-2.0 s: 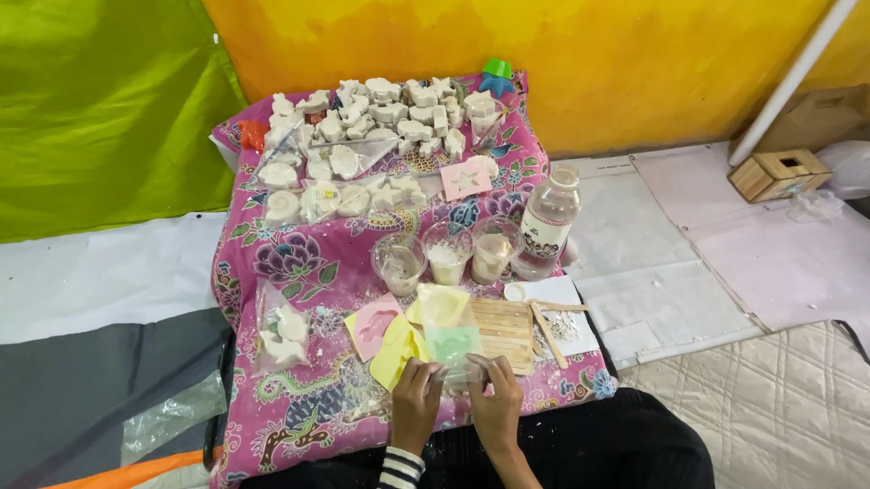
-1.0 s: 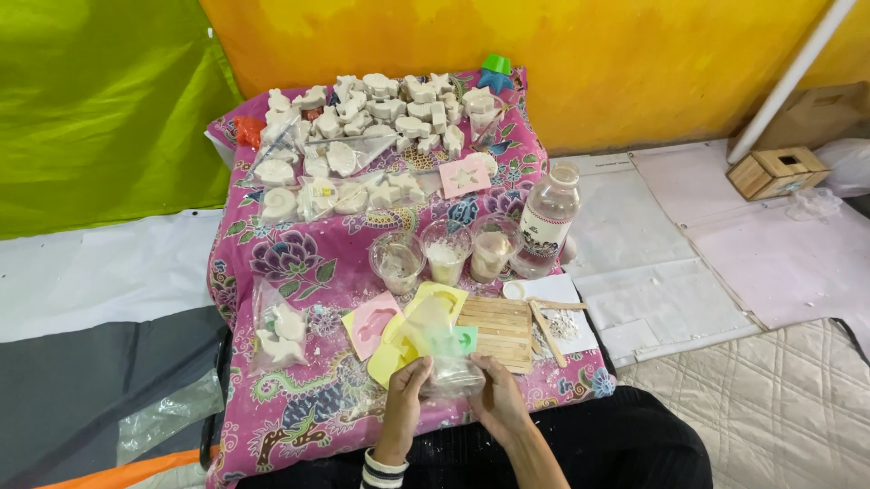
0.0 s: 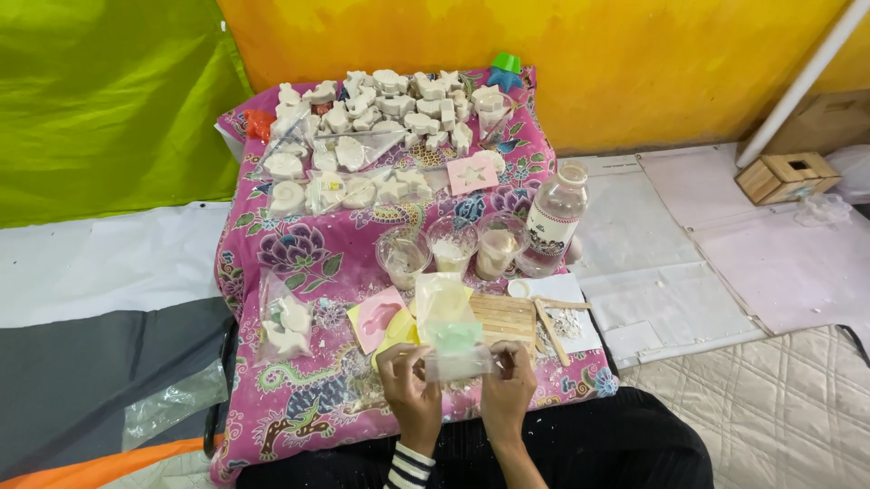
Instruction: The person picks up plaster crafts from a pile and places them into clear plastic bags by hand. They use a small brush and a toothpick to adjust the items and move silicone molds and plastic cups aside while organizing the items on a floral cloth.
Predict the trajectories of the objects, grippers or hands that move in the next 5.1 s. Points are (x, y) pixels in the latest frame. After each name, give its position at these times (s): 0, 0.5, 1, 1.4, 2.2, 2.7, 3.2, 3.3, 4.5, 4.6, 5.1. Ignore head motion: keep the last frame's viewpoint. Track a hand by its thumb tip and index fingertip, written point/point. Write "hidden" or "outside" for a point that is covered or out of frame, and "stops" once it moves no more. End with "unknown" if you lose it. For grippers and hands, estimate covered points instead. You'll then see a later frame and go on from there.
clear plastic bag: (451, 340) (455, 329) (466, 342) (461, 352) (457, 343) (462, 332) (455, 347) (454, 340) (442, 311) stops
left hand: (436, 356)/(428, 346) (444, 351)/(435, 353) (453, 361)/(459, 350) (441, 367)/(449, 365) (439, 364)/(429, 356) (455, 361)/(444, 346) (432, 352)/(426, 337) (432, 347)/(428, 335) (439, 330)/(430, 316) (450, 341)/(432, 284) (455, 337)/(444, 281)
right hand: (480, 353)/(486, 351) (485, 348)/(491, 345) (495, 354)/(494, 348) (491, 366)/(486, 368) (462, 380)/(459, 359) (486, 349)/(495, 351) (458, 366)/(476, 337) (455, 370)/(462, 350) (471, 333)/(469, 328) stops

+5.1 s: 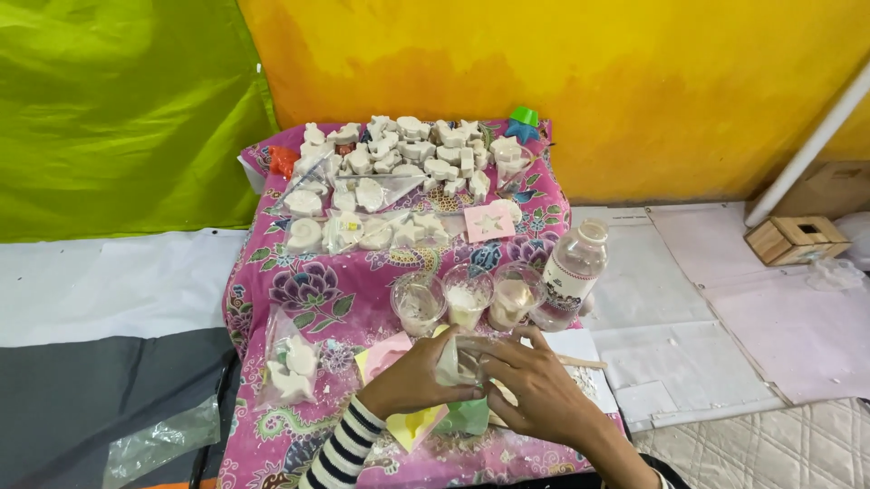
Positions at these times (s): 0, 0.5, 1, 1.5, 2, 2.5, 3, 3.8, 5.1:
clear plastic bag: (459, 361) (390, 301) (333, 198) (322, 170) (313, 176) (323, 172) (389, 224) (452, 335) (405, 350)
oval white plaster figure: hidden (375, 144) (375, 144) (372, 141) (370, 138) (367, 135) (421, 206) hidden (406, 360)
left hand: (476, 397)/(463, 333) (405, 319)/(393, 284) (353, 198)/(324, 191) (342, 165)/(310, 158) (335, 172)/(301, 166) (339, 173)/(311, 161) (396, 231)/(383, 201) (454, 335)/(455, 305) (418, 367)/(407, 345)
right hand: (491, 389)/(488, 385) (454, 326)/(450, 295) (396, 193)/(389, 174) (365, 170)/(368, 154) (351, 178)/(362, 146) (354, 159)/(373, 114) (401, 228)/(432, 196) (457, 329)/(463, 327) (444, 370)/(446, 343)

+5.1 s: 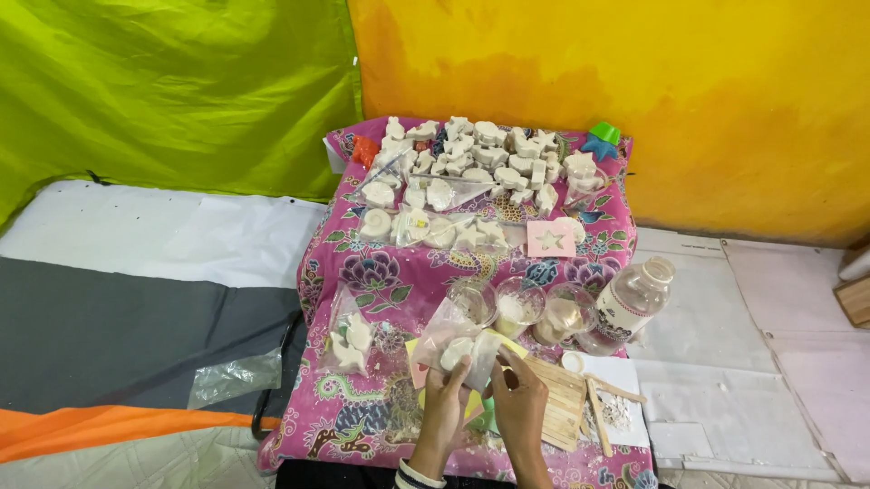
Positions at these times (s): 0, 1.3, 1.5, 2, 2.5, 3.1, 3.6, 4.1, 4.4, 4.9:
clear plastic bag: (457, 345) (465, 358) (474, 358) (469, 359) (455, 361) (428, 329) (432, 214) (434, 184) stops
oval white plaster figure: (457, 355) (457, 362) (454, 355) (450, 354) (437, 351) (409, 323) (413, 208) (420, 175) stops
left hand: (467, 363)/(458, 340) (466, 373)/(452, 346) (470, 377)/(474, 366) (466, 371)/(474, 366) (445, 364)/(455, 372) (418, 340)/(419, 335) (421, 217)/(426, 214) (428, 182)/(428, 190) (425, 193)/(424, 201) (429, 186)/(428, 198)
right hand: (491, 371)/(496, 346) (490, 375)/(490, 368) (500, 370)/(498, 351) (499, 374)/(503, 350) (479, 379)/(479, 369) (490, 325)/(489, 320) (529, 152)/(534, 147) (547, 145)/(544, 129) stops

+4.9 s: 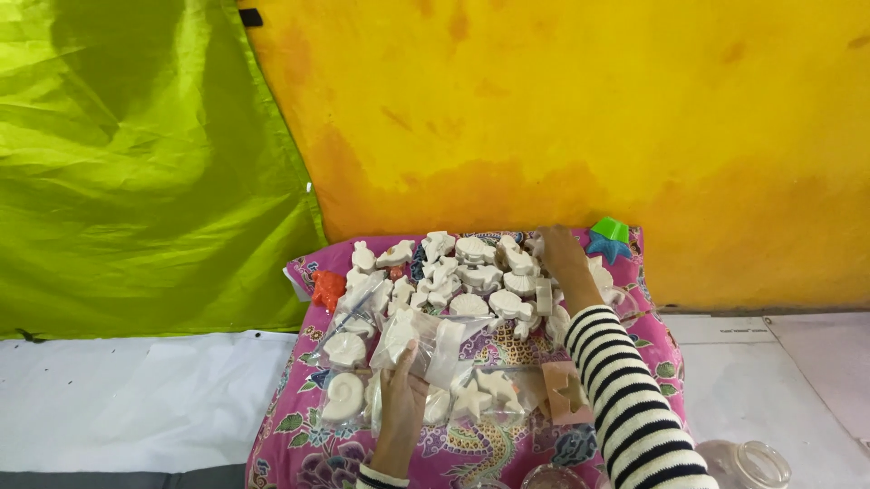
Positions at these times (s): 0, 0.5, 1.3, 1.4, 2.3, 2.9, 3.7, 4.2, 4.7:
clear plastic bag: (420, 344) (418, 366) outside outside outside outside outside outside outside
oval white plaster figure: (400, 336) (394, 358) outside outside outside outside outside outside outside
white plaster starfish: (537, 244) (543, 243) outside outside outside outside outside outside outside
left hand: (410, 348)/(411, 357) (409, 376)/(422, 370) outside outside outside outside outside outside outside
right hand: (549, 251)/(538, 234) (539, 253)/(537, 232) outside outside outside outside outside outside outside

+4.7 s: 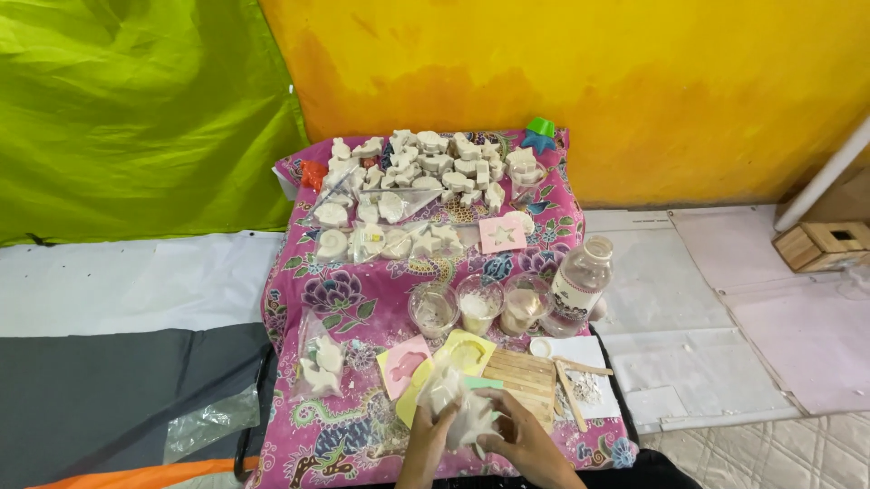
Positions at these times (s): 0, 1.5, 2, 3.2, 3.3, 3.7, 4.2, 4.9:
clear plastic bag: (455, 405) (429, 402) (430, 396) (436, 381) stops
oval white plaster figure: (443, 390) (420, 385) (421, 381) (423, 373) stops
white plaster starfish: (474, 420) (440, 412) (444, 405) (445, 383) stops
left hand: (459, 401)/(437, 390) (431, 435)/(420, 418) (425, 424)/(423, 427) (442, 405)/(437, 407) (444, 406)/(439, 408) (451, 414)/(446, 412) (450, 411)/(445, 406) (447, 410)/(440, 385)
right hand: (475, 443)/(473, 397) (446, 429)/(455, 395) (446, 416)/(454, 392) (454, 390)/(458, 391) (456, 393)/(461, 395) (460, 401)/(466, 404) (455, 406)/(468, 355) (465, 394)/(467, 390)

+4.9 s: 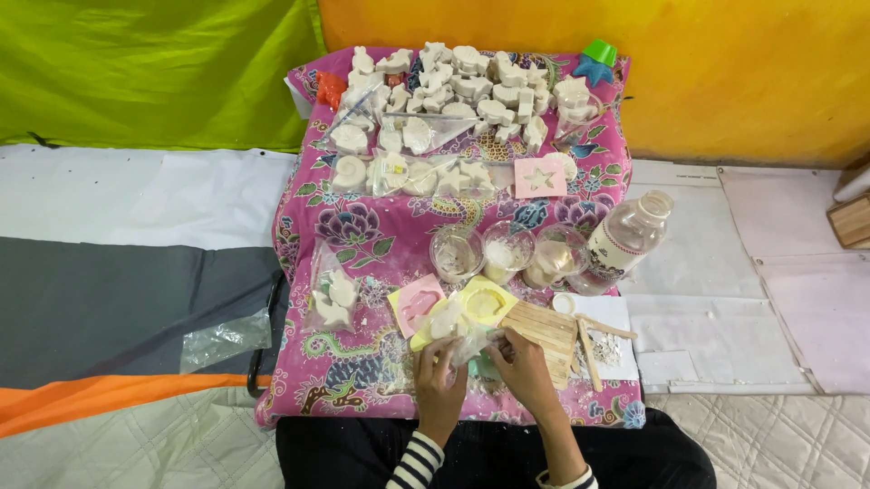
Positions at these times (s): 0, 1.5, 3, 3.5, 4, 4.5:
left hand: (465, 363)/(461, 338) (459, 370)/(463, 348) (454, 376)/(449, 365) (456, 383)/(452, 377) stops
right hand: (486, 350)/(489, 345) (475, 367)/(479, 354) (467, 371)/(483, 371) (470, 374)/(482, 380) (466, 380)/(482, 373) (479, 378)/(485, 379)

